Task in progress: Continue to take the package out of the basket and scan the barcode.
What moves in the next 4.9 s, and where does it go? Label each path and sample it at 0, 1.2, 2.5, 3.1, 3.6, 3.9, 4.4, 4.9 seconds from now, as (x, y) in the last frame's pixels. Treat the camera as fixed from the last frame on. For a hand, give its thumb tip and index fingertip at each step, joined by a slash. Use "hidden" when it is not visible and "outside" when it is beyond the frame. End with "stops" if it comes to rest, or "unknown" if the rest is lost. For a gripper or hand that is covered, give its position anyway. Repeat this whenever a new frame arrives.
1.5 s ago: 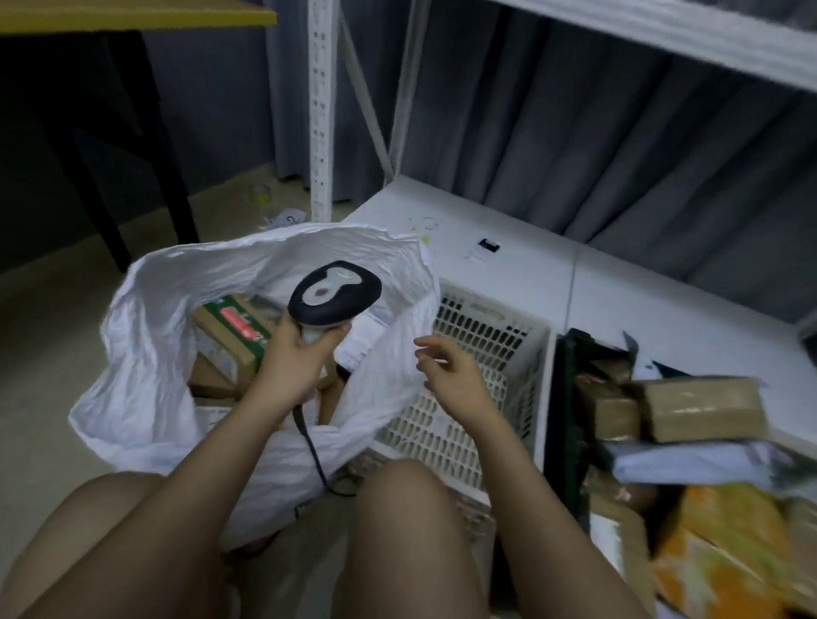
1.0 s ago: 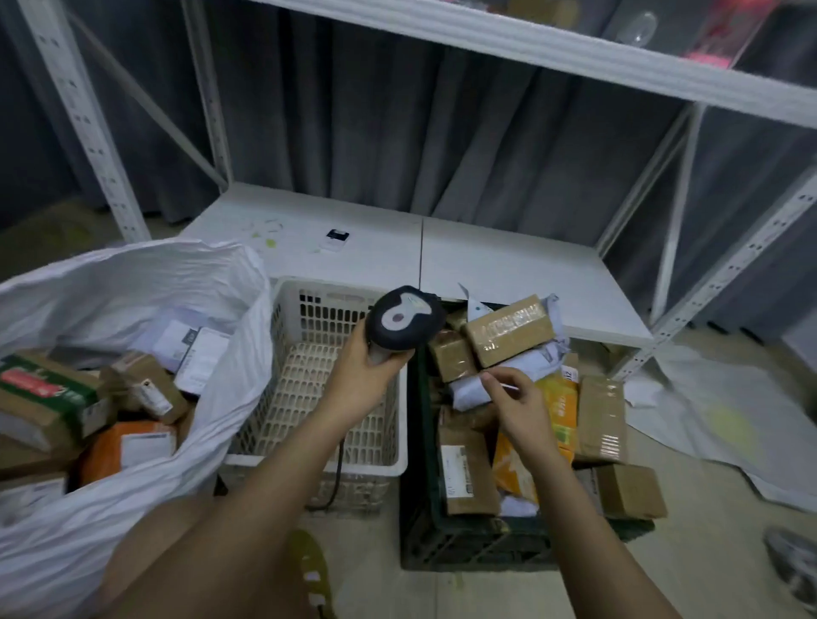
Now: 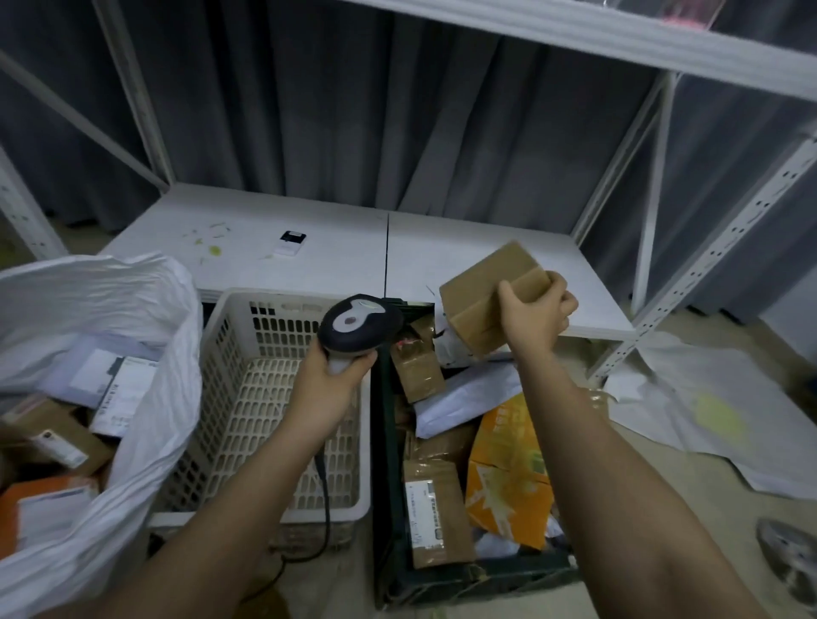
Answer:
black and gray barcode scanner: (357, 328) (216, 434) (187, 416) (225, 402) (232, 405) (191, 395) outside outside
brown box with red-marked label: (493, 297) (313, 468) (328, 383) (337, 374) (343, 370) (322, 358) (117, 326) (71, 351)
left hand: (373, 349)/(351, 318) (238, 452)/(203, 428) (207, 444)/(184, 407) (236, 437)/(223, 393) (241, 442)/(223, 390) (205, 430)/(190, 382) outside outside
right hand: (505, 280)/(542, 273) (310, 528)/(307, 442) (327, 401)/(356, 381) (331, 379)/(353, 349) (333, 375)/(355, 345) (307, 371)/(334, 337) outside/(63, 308) (102, 411)/(114, 383)

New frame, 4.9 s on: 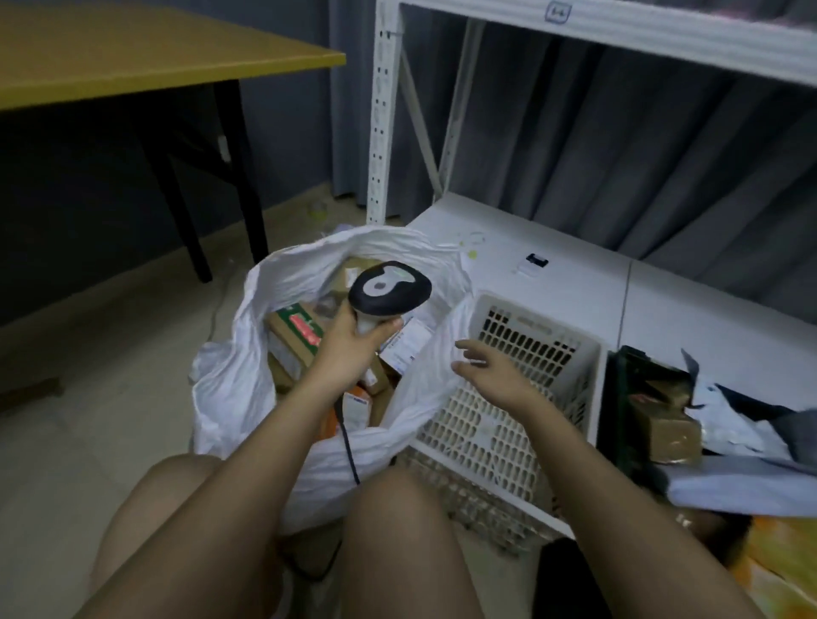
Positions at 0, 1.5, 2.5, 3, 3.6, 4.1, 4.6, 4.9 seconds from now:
black and gray barcode scanner: (388, 294) (618, 405) (540, 410) (535, 413) (470, 344) (338, 299) (554, 345) (657, 435)
lavender plastic mailer: (738, 486) (745, 435) (584, 416) (577, 414) (549, 369) (376, 390) stops
orange and yellow carton: (779, 565) (779, 565) (779, 565) (779, 565) (779, 565) (779, 565) (779, 565) (810, 586)
left hand: (401, 318)/(379, 285) (635, 438)/(605, 393) (547, 438)/(547, 403) (540, 440)/(543, 405) (492, 367)/(468, 337) (361, 313)/(344, 297) (573, 370)/(548, 356) (672, 464)/(646, 444)
right hand: (450, 358)/(452, 341) outside (619, 423)/(630, 410) (616, 418)/(627, 406) (588, 374)/(600, 360) (428, 342)/(444, 343) (661, 449)/(646, 439) (782, 560)/outside

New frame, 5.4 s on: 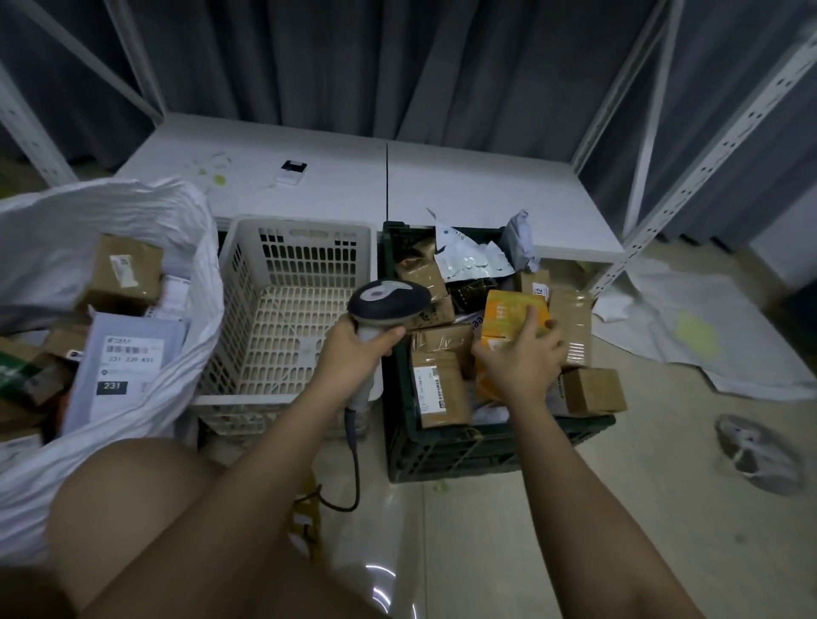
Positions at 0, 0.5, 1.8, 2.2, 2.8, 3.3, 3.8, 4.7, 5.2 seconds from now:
black and gray barcode scanner: (387, 306) (334, 292) (264, 303) (232, 306) (168, 334) (189, 340) (199, 343) (222, 325) (241, 332)
orange and yellow carton: (511, 334) (454, 295) (320, 325) (299, 332) (263, 357) (271, 369) (279, 367) (288, 292) (310, 340)
left hand: (399, 326)/(384, 319) (354, 310)/(336, 295) (286, 323)/(280, 311) (257, 314)/(237, 298) (195, 336)/(192, 344) (211, 348)/(186, 347) (218, 351)/(190, 345) (243, 338)/(237, 333) (261, 349)/(259, 338)
right hand: (476, 342)/(533, 309) (446, 298)/(504, 249) (309, 343)/(350, 266) (307, 331)/(340, 289) (257, 339)/(274, 330) (301, 351)/(323, 321) (294, 347)/(346, 303) (321, 263)/(361, 231) (320, 291)/(347, 264)

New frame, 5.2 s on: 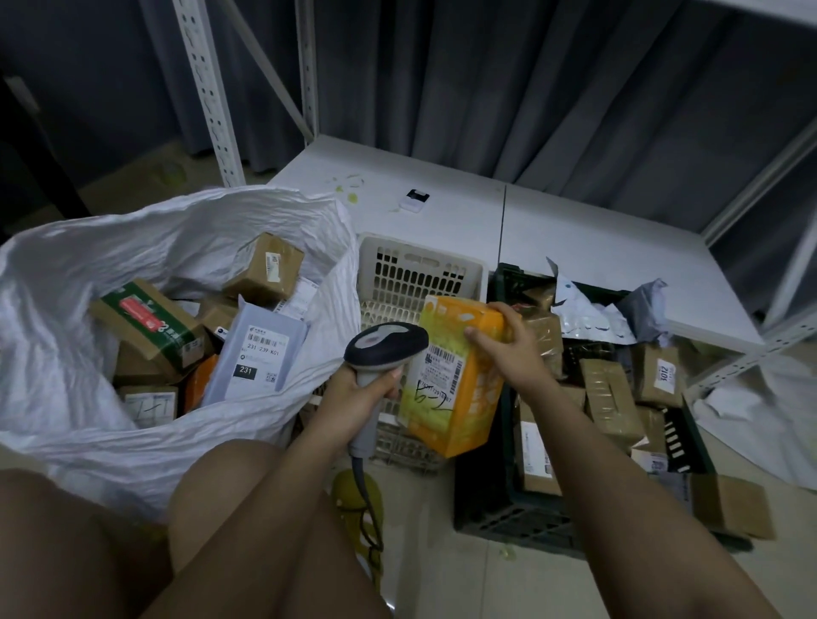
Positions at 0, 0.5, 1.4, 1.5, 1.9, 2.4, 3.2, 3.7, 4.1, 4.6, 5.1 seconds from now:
black and gray barcode scanner: (384, 350) (408, 370) (388, 346) (364, 320) (135, 211) (47, 263) (100, 263) (135, 260) (385, 259) (493, 362) (485, 363)
orange and yellow carton: (452, 374) (468, 372) (458, 365) (449, 343) (293, 217) (193, 336) (195, 323) (204, 324) stops
brown box with yellow-marked label: (611, 402) (611, 402) (611, 402) (611, 402) (611, 402) (611, 402) (611, 402) (611, 402) (611, 402) (617, 392) (645, 372)
left hand: (399, 370)/(398, 358) (417, 392)/(413, 373) (400, 370)/(393, 344) (381, 341)/(367, 320) (175, 229)/(156, 223) (77, 278)/(80, 275) (126, 277)/(125, 266) (164, 277)/(159, 271) (406, 289)/(384, 262) (509, 394)/(497, 390) (500, 391)/(486, 376)
right hand: (461, 326)/(483, 302) (494, 331)/(511, 308) (481, 322)/(504, 295) (467, 303)/(494, 274) (327, 176)/(373, 157) (171, 321)/(209, 274) (172, 338)/(222, 302) (239, 311)/(251, 301) (462, 332)/(464, 326) (594, 415)/(618, 394) (618, 403)/(659, 384)

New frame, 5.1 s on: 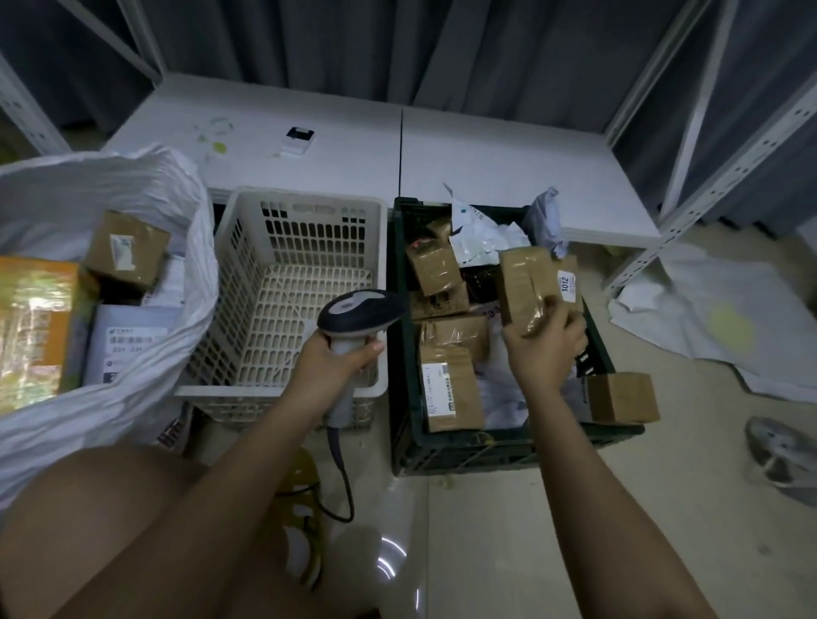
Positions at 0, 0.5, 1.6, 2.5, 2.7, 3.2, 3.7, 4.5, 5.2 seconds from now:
black and gray barcode scanner: (360, 316) (243, 306) (258, 322) (276, 327) (280, 328) (300, 338) (296, 335) outside (132, 215)
brown box with yellow-marked label: (530, 291) (331, 358) (324, 354) (345, 352) (356, 342) (353, 343) (345, 339) (23, 295) (135, 306)
left hand: (379, 343)/(367, 330) (272, 321)/(247, 307) (281, 338)/(262, 329) (296, 348)/(279, 331) (300, 352)/(289, 338) (315, 364)/(299, 334) (312, 363)/(296, 332) outside (159, 241)/(145, 224)
right hand: (510, 327)/(547, 300) (358, 404)/(355, 343) (351, 363)/(382, 349) (365, 344)/(377, 305) (391, 332)/(400, 300) (388, 330)/(398, 299) (381, 326)/(390, 292) (97, 272)/(137, 231) (262, 276)/(261, 258)

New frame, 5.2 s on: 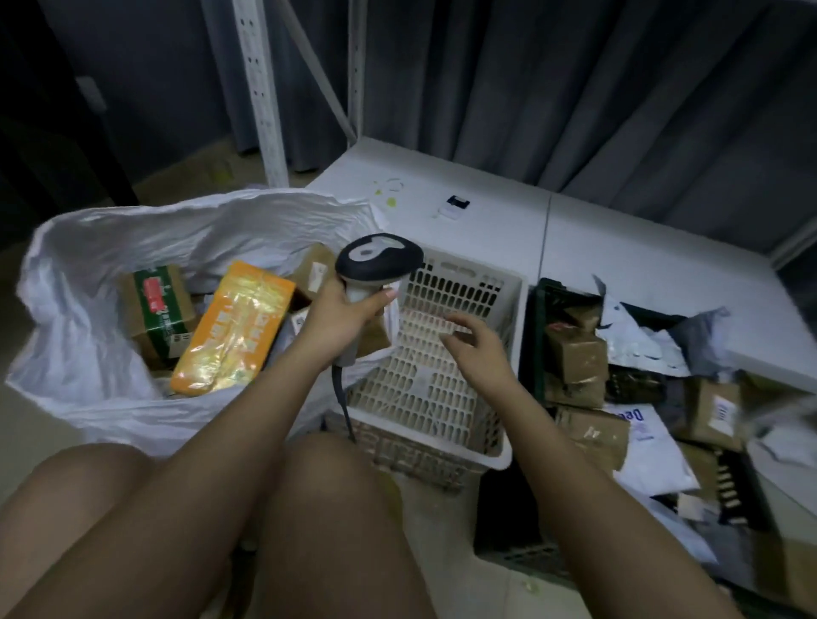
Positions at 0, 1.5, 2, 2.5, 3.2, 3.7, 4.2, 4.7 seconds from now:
black and gray barcode scanner: (377, 264) (484, 331) (451, 349) (436, 372) (439, 370) (441, 370) (439, 381) (441, 378)
long brown cardboard box: (576, 352) (592, 347) (557, 381) (475, 438) (483, 409) (474, 410) (478, 415) (469, 416)
left hand: (392, 290)/(378, 271) (497, 354)/(486, 339) (468, 376)/(458, 363) (461, 395)/(431, 373) (458, 394)/(437, 370) (461, 396)/(440, 372) (455, 403)/(434, 381) (456, 398)/(441, 377)
right hand: (444, 331)/(443, 315) (590, 346)/(648, 331) (552, 424)/(615, 384) (487, 501)/(491, 436) (454, 461)/(509, 421) (484, 442)/(497, 424) (476, 456)/(499, 410) (494, 390)/(494, 404)

